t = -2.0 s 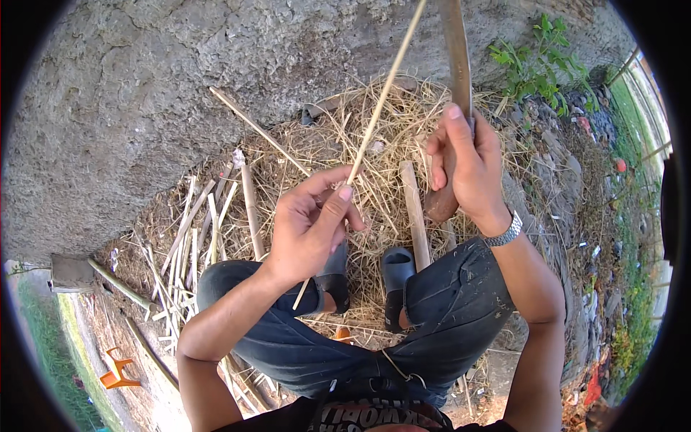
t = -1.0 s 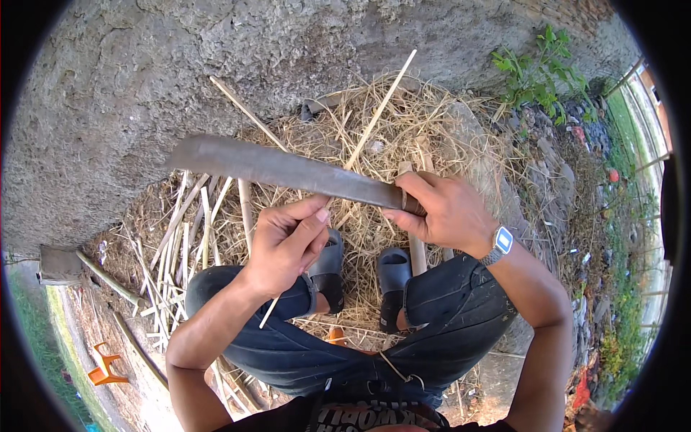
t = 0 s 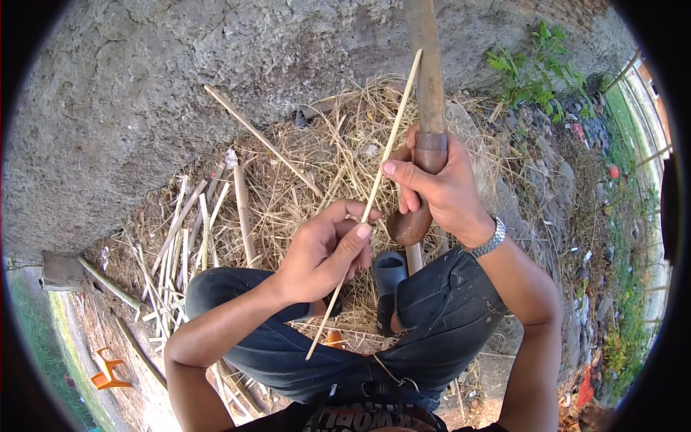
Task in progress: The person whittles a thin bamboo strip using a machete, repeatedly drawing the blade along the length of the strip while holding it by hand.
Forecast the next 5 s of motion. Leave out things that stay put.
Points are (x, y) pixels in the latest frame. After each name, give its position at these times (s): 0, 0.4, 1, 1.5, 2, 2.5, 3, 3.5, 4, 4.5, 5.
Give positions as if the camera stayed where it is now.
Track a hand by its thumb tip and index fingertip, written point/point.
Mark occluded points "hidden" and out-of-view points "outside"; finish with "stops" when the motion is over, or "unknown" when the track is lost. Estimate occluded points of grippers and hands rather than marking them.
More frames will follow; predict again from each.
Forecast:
machete with wooden handle: (430, 92) (421, 94) (344, 95) (407, 69) (292, 174) (334, 139) (324, 198) (343, 126) (299, 176) (462, 69) (432, 85)
thin bamboo strip: (369, 205) (313, 187) (300, 228) (309, 216) (306, 216) (306, 209) (300, 212) (306, 224) (303, 194) (313, 203) (370, 200)
left hand: (363, 225)/(372, 218) (321, 192)/(321, 165) (314, 210)/(324, 188) (301, 224)/(320, 205) (310, 205)/(326, 195) (297, 217)/(317, 209) (298, 204)/(313, 216) (307, 212)/(320, 226) (307, 198)/(318, 203) (310, 226)/(324, 216) (346, 234)/(355, 223)
right hand: (389, 155)/(407, 145) (431, 138)/(418, 158) (382, 163)/(396, 157) (416, 123)/(428, 134) (357, 209)/(377, 185) (383, 184)/(398, 163) (357, 220)/(364, 188) (377, 177)/(380, 157) (360, 212)/(363, 178) (465, 106)/(471, 102) (416, 132)/(425, 121)

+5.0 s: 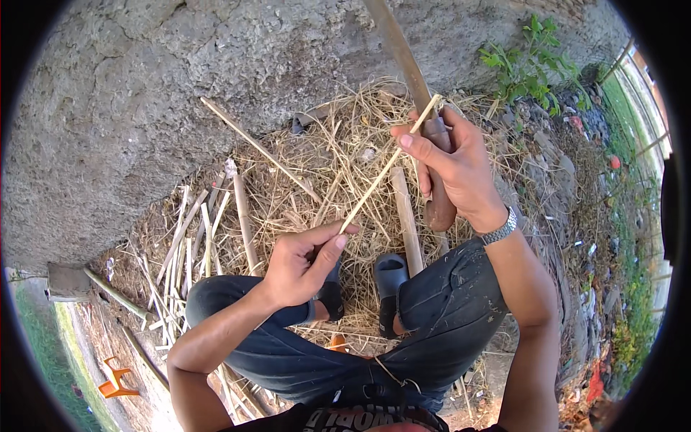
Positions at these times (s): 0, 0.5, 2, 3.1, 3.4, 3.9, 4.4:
machete with wooden handle: (417, 86) (479, 79) (366, 123) (400, 87) (390, 88) (284, 154) (278, 165)
thin bamboo strip: (362, 203) (363, 208) (227, 137) (294, 139) (266, 149) (299, 173) (300, 171)
left hand: (339, 237)/(350, 226) (330, 246)/(341, 235) (296, 159)/(304, 158) (291, 162)/(301, 143) (265, 163)/(281, 144) (296, 180)/(315, 184) (293, 185)/(287, 207)
right hand: (402, 134)/(413, 122) (454, 113)/(459, 102) (359, 189)/(362, 150) (394, 162)/(397, 121) (397, 160)/(405, 128) (357, 207)/(384, 185) (354, 209)/(385, 185)

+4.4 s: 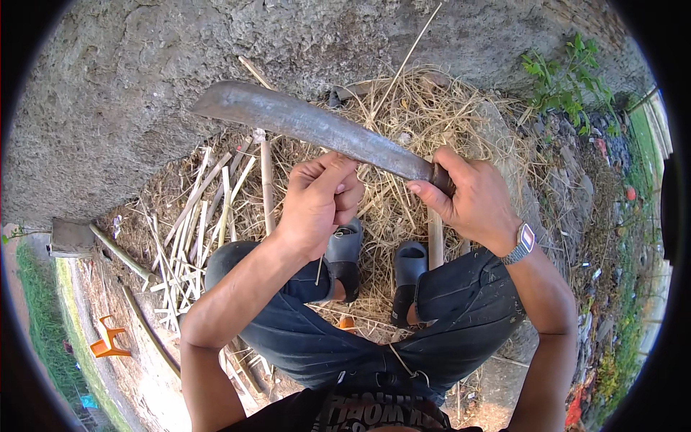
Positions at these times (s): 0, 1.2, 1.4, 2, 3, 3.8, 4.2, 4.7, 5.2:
machete with wooden handle: (333, 132) (391, 63) (348, 104) (512, 60) (591, 90) (573, 77) (510, 52) (333, 109) (332, 96)
thin bamboo strip: (362, 140) (390, 154) (383, 158) (379, 147) (459, 139) (436, 122) (373, 113) (367, 122) (381, 135)
left hand: (351, 154)/(342, 177) (370, 172)/(386, 187) (363, 178)/(380, 194) (349, 179)/(370, 200) (355, 180)/(354, 179) (376, 154)/(376, 151) (353, 142)/(365, 134) (353, 139)/(366, 157) (361, 150)/(375, 161)
right hand: (409, 190)/(440, 170) (450, 150)/(463, 164) (433, 159)/(454, 162) (506, 112)/(504, 135) (516, 113)/(529, 114) (496, 111)/(515, 110) (489, 113)/(482, 132) (405, 177)/(433, 166) (407, 169)/(434, 164)

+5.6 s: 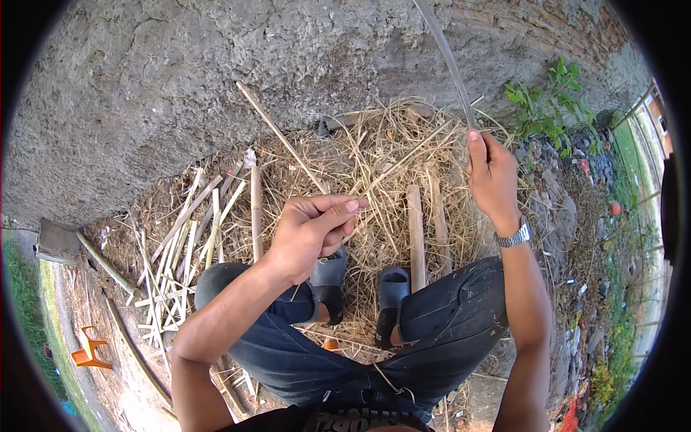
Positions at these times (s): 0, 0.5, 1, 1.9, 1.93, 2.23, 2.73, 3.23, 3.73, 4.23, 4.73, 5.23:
machete with wooden handle: (457, 78) (540, 118) (420, 123) (380, 139) (381, 139) (392, 103) (313, 178) (319, 167) (373, 114) (398, 117) (505, 117) (506, 110)
thin bamboo strip: (367, 192) (361, 176) (320, 135) (358, 206) (360, 207) (355, 199) (379, 184) (382, 186) (377, 202) (372, 190) (385, 182) (414, 207)
left hand: (349, 203)/(361, 199) (340, 198)/(353, 196) (355, 170)/(362, 166) (311, 188)/(307, 161) (321, 202)/(321, 182) (341, 211)/(347, 218) (357, 211)/(359, 222) (359, 215)/(359, 231) (354, 226)/(348, 242) (349, 216)/(350, 240) (350, 222)/(354, 245) (384, 235)/(392, 250)
right hand: (471, 129)/(469, 151) (523, 128)/(512, 150) (398, 195)/(414, 196) (432, 206)/(443, 192) (433, 205)/(443, 191) (431, 188)/(447, 169) (407, 227)/(410, 210) (417, 210)/(417, 195) (431, 195)/(433, 185) (458, 188)/(457, 179) (489, 163)/(498, 167) (457, 157)/(477, 154)

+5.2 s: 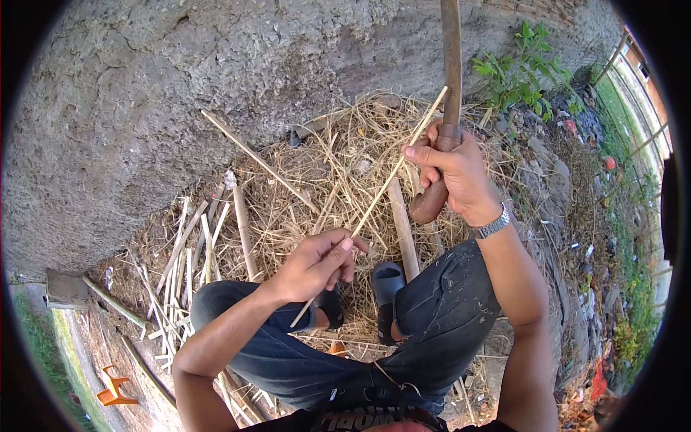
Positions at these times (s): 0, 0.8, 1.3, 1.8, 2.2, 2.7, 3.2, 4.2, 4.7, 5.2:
machete with wooden handle: (452, 86) (331, 124) (343, 121) (348, 160) (299, 153) (284, 192) (272, 209) (287, 184) (400, 79) (295, 202)
thin bamboo strip: (373, 205) (251, 174) (288, 190) (324, 252) (329, 211) (315, 208) (319, 201) (337, 207) (327, 203) (331, 193)
left hand: (349, 237)/(362, 251) (269, 178)/(274, 176) (283, 196)/(243, 199) (334, 248)/(344, 234) (324, 219)/(333, 223) (306, 216)/(314, 227) (308, 217)/(314, 229) (320, 227)/(327, 244) (320, 224)/(330, 234) (320, 216)/(331, 227)
right hand: (407, 147)/(430, 139) (346, 226)/(361, 203) (391, 197)/(397, 181) (403, 212)/(410, 195) (378, 196)/(390, 180) (351, 231)/(381, 226) (345, 230)/(373, 227) (361, 204)/(391, 204) (437, 130)/(445, 158) (355, 220)/(384, 209)

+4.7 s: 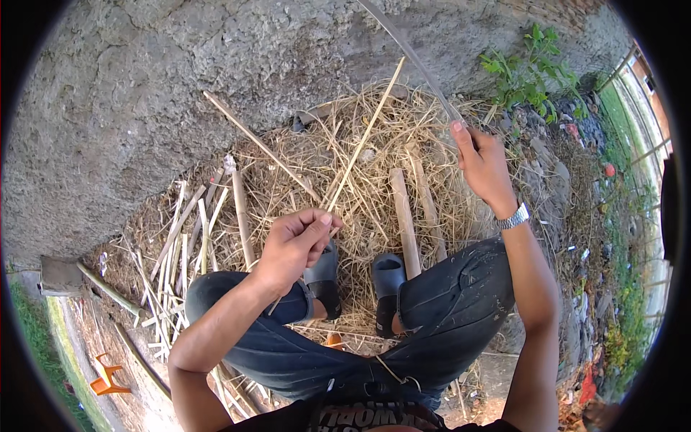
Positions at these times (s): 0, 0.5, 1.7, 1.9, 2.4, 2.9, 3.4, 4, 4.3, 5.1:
machete with wooden handle: (419, 67) (304, 188) (421, 86) (356, 99) (320, 120) (485, 49) (507, 73) (553, 87) (505, 86) (359, 91)
thin bamboo strip: (339, 190) (344, 179) (370, 176) (348, 172) (346, 174) (364, 197) (391, 177) (411, 146) (413, 166) (326, 220)
left hand: (330, 212)/(340, 223) (331, 204)/(342, 215) (353, 216)/(362, 216) (337, 200)/(347, 197) (326, 209)/(334, 212) (326, 230)/(332, 228) (328, 229)/(332, 226) (309, 223)/(316, 224) (335, 233)/(341, 237) (327, 206)/(341, 222)
right hand: (455, 121)/(458, 151) (368, 209)/(397, 199) (386, 164)/(411, 173) (388, 166)/(397, 189) (390, 169)/(415, 165) (492, 97)/(497, 124) (466, 118)/(484, 130) (498, 123)/(513, 132) (450, 130)/(473, 135) (401, 168)/(428, 173)

